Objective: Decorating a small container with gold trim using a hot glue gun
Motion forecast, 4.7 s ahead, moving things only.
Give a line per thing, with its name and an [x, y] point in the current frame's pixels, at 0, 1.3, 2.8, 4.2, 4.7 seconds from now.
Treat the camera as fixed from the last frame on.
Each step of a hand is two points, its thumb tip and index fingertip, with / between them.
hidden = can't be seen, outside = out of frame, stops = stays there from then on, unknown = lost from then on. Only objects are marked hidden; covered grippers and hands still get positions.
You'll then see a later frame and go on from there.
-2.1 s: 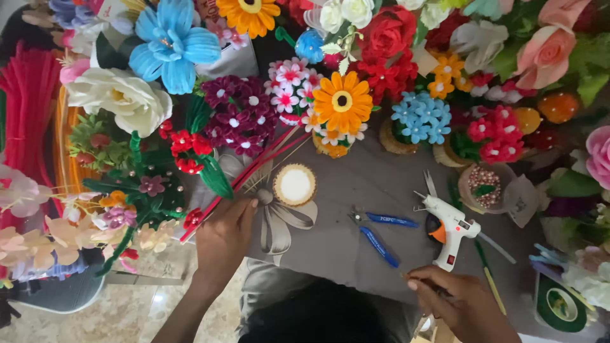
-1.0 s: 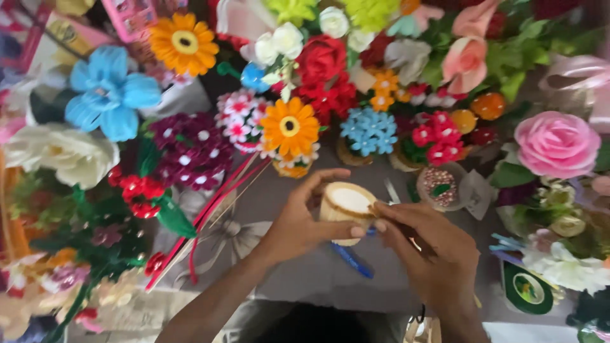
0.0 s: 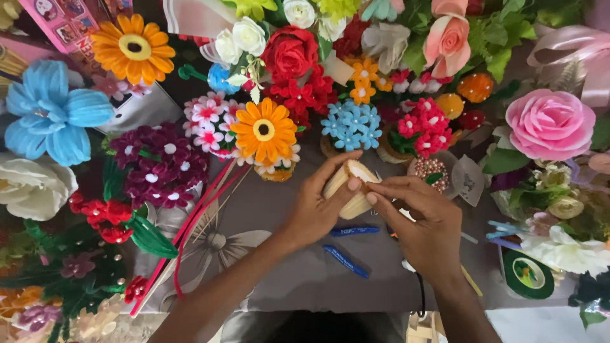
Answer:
small round cream container: [352, 189] [356, 210] [334, 197] [330, 200] [330, 200]
gold trim strip: [381, 198] [372, 215] [375, 212] [337, 240] [324, 247]
left hand: [355, 182]/[362, 153] [357, 195]/[369, 189] [347, 221]/[334, 176] [288, 203]/[297, 204] [272, 208]/[277, 214]
right hand: [371, 198]/[368, 182] [368, 227]/[368, 207] [392, 237]/[389, 221] [392, 257]/[385, 251] [377, 274]/[371, 267]

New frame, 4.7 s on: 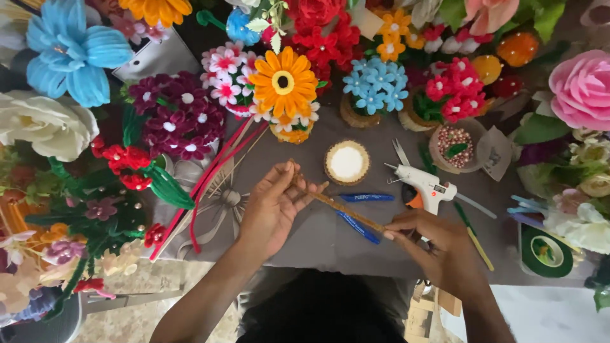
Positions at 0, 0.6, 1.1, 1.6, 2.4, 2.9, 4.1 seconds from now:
gold trim strip: [338, 209] [332, 214] [354, 206] [359, 207] [345, 173] stops
left hand: [288, 167]/[293, 173] [273, 166]/[278, 168] [295, 180]/[304, 181] [320, 185]/[329, 187] [330, 155]/[334, 150] [328, 144]/[330, 149] [333, 142]/[341, 143]
right hand: [390, 238]/[384, 231] [391, 248]/[387, 244] [416, 212]/[412, 214] [413, 163]/[408, 166] [369, 135]/[355, 133] [372, 145]/[361, 141] [352, 144]/[342, 138]

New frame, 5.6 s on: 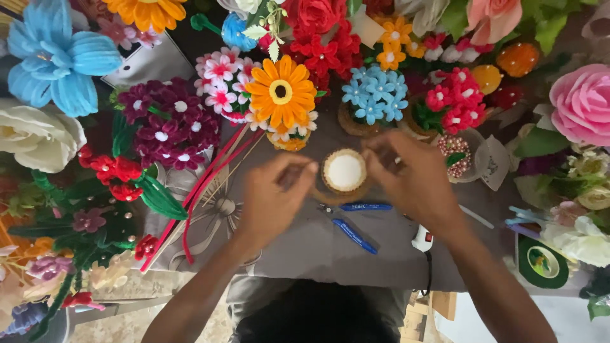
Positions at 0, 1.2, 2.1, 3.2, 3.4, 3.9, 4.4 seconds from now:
small round cream container: [344, 171] [344, 173] [368, 168] [353, 165] stops
gold trim strip: [341, 199] [315, 222] stops
white hot glue gun: [423, 229] [426, 202] [479, 196] [418, 215] stops
left hand: [315, 166]/[315, 166] [355, 198]/[331, 155] [361, 179]/[376, 145] [344, 142]/[362, 144] stops
right hand: [367, 157]/[366, 149] [411, 228]/[424, 237] [448, 221]/[443, 199] [402, 218]/[398, 238] [401, 215]/[398, 244] [400, 220]/[396, 237] [398, 220]/[398, 242]

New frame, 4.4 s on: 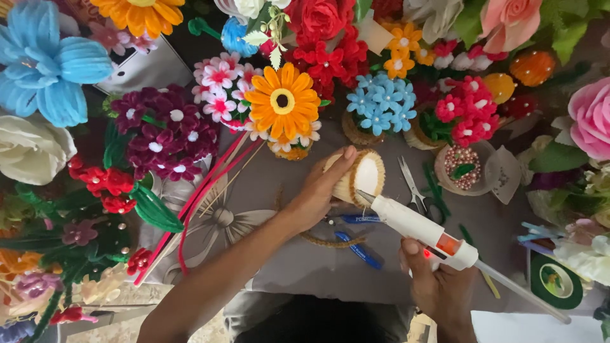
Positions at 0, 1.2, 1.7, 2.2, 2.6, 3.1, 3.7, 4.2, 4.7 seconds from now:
left hand: [353, 150]/[367, 158] [350, 150]/[367, 156] [347, 148]/[364, 153] [344, 149]/[359, 151] [344, 147]/[361, 157] [340, 147]/[357, 152] [338, 149]/[344, 137] stops
right hand: [407, 238]/[407, 261] [407, 243]/[407, 266] [406, 245]/[404, 267] [407, 246]/[404, 261] [407, 246]/[405, 267] [409, 248]/[406, 269] [410, 247]/[407, 266] [413, 247]/[411, 266] [415, 247]/[411, 266]

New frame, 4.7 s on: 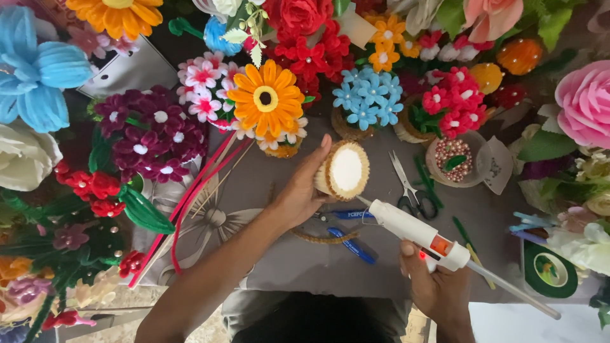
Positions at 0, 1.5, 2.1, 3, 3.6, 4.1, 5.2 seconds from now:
small round cream container: [343, 170] [343, 172] [342, 171] [344, 176] [344, 176] [355, 181] [366, 192]
white hot glue gun: [423, 237] [420, 239] [425, 237] [428, 231] [426, 231] [440, 232] [446, 208]
left hand: [325, 146]/[332, 134] [328, 145]/[348, 147] [326, 145]/[347, 150] [329, 149]/[351, 151] [329, 148]/[353, 155] [331, 151]/[363, 165] [356, 157]/[366, 193]
right hand: [405, 241]/[402, 260] [402, 245]/[399, 262] [408, 242]/[405, 266] [420, 237]/[407, 251] [420, 241]/[409, 242] [433, 239]/[412, 230] [428, 203]/[404, 213]

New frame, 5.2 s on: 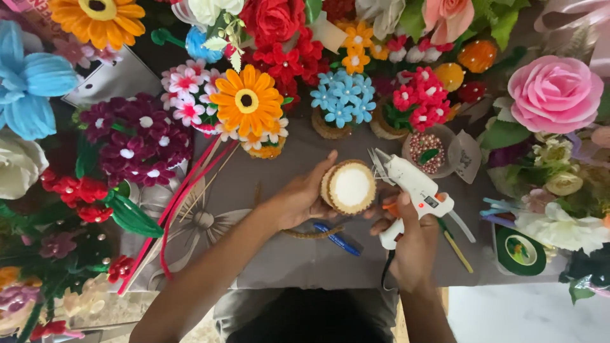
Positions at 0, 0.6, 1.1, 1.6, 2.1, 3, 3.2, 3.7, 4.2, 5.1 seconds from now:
small round cream container: [348, 187] [351, 178] [336, 173] [327, 194] [217, 229] [215, 223] [226, 217] [261, 186] [249, 174] [245, 177]
gold trim strip: [297, 234] [297, 234] [297, 234] [297, 234] [297, 234] [298, 222] [298, 219] [355, 220] [336, 213] [314, 233]
white hot glue gun: [415, 192] [410, 182] [408, 189] [392, 201] [386, 209] [357, 227] stops
left hand: [336, 154]/[348, 188] [338, 156]/[350, 160] [322, 143]/[334, 179] [312, 156]/[335, 181] [169, 262]/[227, 198] [225, 258]/[194, 174] [251, 246]/[219, 181] [287, 208]/[245, 143] [275, 197]/[236, 129] [270, 194]/[235, 133]
right hand: [404, 193]/[383, 204] [400, 183]/[380, 198] [401, 188]/[391, 205] [379, 195]/[382, 231] [394, 208]/[420, 237] [243, 219]/[254, 216] [296, 234]/[298, 231] [361, 244]/[364, 227] [352, 238]/[349, 218] [321, 255]/[316, 226]

